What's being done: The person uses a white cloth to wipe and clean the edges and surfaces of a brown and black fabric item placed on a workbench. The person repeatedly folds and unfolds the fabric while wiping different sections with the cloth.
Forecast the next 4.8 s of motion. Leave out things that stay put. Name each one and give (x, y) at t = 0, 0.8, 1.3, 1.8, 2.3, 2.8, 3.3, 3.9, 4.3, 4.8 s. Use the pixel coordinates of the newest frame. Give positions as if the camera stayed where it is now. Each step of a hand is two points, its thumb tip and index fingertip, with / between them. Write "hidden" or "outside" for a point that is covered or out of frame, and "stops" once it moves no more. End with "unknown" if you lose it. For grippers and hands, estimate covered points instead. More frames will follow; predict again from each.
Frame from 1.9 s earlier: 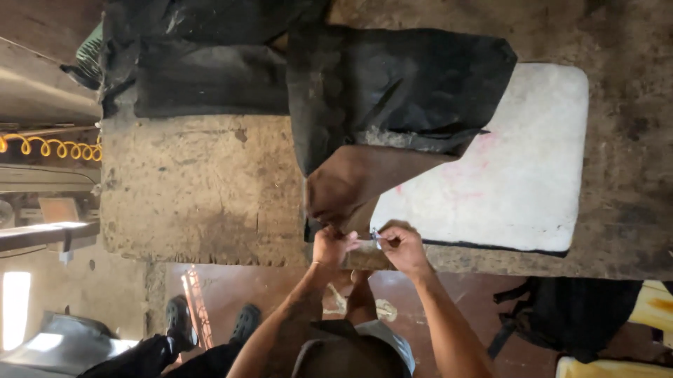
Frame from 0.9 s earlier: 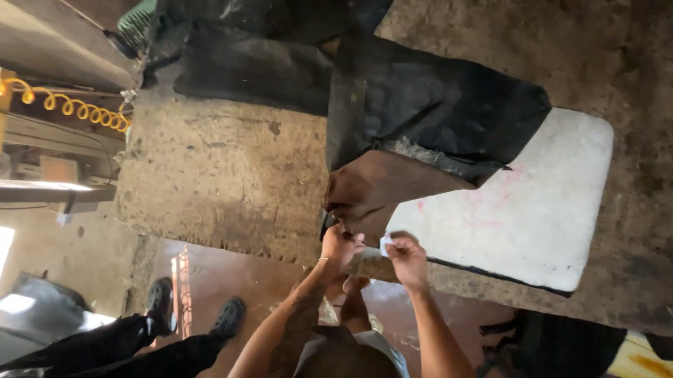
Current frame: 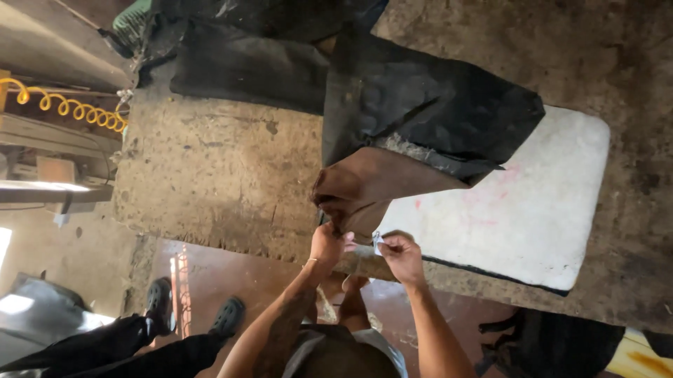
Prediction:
brown and black fabric cover: (403, 123) (402, 124) (397, 128) (397, 126) (398, 133) (395, 127) (395, 127) (397, 128) (418, 126) (413, 127)
small white cloth: (379, 244) (404, 250) (367, 248) (365, 246) (364, 250) (360, 245) (358, 246) (372, 246) (445, 240) (402, 239)
left hand: (351, 232)/(346, 228) (365, 249)/(362, 251) (352, 244)/(351, 243) (349, 246)/(346, 246) (339, 245)/(342, 247) (343, 242)/(341, 242) (343, 244)/(342, 243) (335, 235)/(336, 235) (395, 250)/(387, 254) (385, 240)/(377, 238)
right hand: (376, 244)/(380, 242) (402, 249)/(408, 247) (364, 246)/(369, 244) (363, 243)/(367, 242) (362, 249)/(365, 248) (358, 243)/(361, 241) (357, 240)/(359, 239) (370, 245)/(375, 243) (443, 240)/(447, 239) (402, 235)/(405, 236)

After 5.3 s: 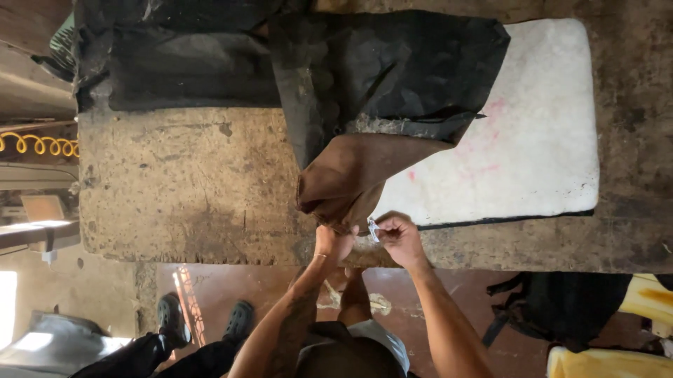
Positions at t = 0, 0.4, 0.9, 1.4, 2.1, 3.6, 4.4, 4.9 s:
brown and black fabric cover: (369, 103) (374, 102) (371, 105) (367, 104) (364, 106) (356, 105) stops
small white cloth: (373, 230) (374, 229) (374, 235) (371, 231) (365, 231) (373, 236) (345, 236) (335, 231)
left hand: (357, 229)/(351, 232) (360, 226)/(352, 231) (359, 226)/(355, 223) (354, 225)/(347, 210) (340, 230)/(339, 223) (320, 226)/(311, 225) (317, 230)/(316, 237) (314, 230)/(315, 233)
right hand: (371, 230)/(376, 227) (374, 228)/(375, 224) (375, 234)/(375, 230) (372, 233)/(372, 229) (365, 232)/(368, 227) (374, 235)/(378, 228) (346, 236)/(348, 232) (335, 234)/(336, 230)

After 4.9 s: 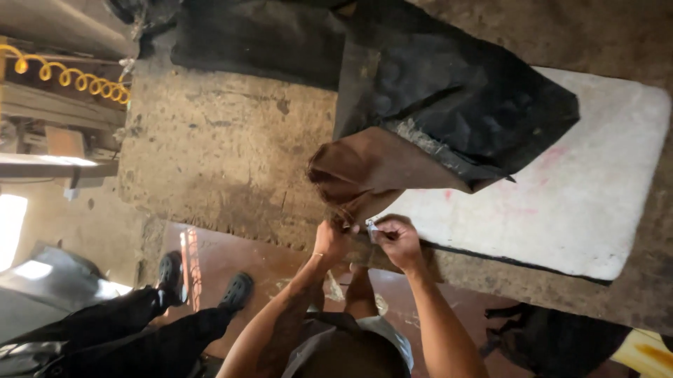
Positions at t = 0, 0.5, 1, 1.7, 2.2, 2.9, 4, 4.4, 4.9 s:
brown and black fabric cover: (421, 112) (421, 111) (422, 110) (411, 113) (415, 110) (406, 118) (395, 119) (392, 119) (389, 121)
small white cloth: (371, 230) (373, 234) (368, 230) (373, 237) (358, 229) (353, 224) (343, 224) stops
left hand: (351, 225)/(350, 227) (347, 221)/(346, 224) (346, 223)/(346, 222) (327, 220)/(331, 222) (329, 221)/(331, 220) (317, 222)/(321, 221) (327, 220)/(319, 218) (326, 221)/(319, 217) (315, 222)/(308, 220)
right hand: (371, 232)/(373, 229) (371, 235)/(372, 230) (367, 229)/(371, 225) (368, 234)/(373, 228) (354, 227)/(358, 223) (349, 222)/(355, 219) (341, 222)/(344, 217) (337, 222)/(340, 217) (337, 224)/(338, 218)

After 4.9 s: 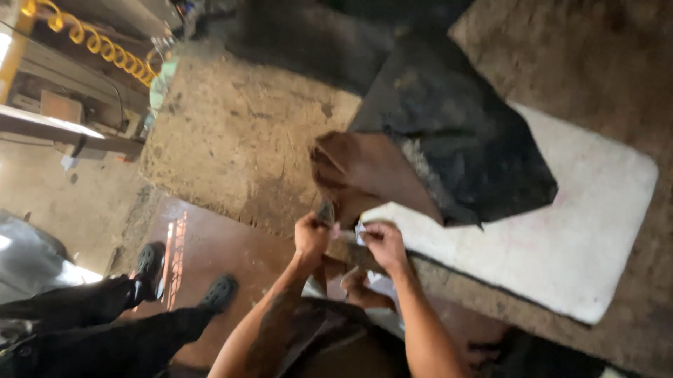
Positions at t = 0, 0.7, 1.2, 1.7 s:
small white cloth: (361, 233) (356, 237) (354, 230) (341, 240)
left hand: (340, 224)/(334, 221) (341, 225)/(335, 221) (337, 221)/(330, 218) (327, 214)/(323, 208)
right hand: (359, 229)/(361, 224) (354, 231)/(354, 226) (356, 227)/(358, 224) (341, 238)/(343, 235)

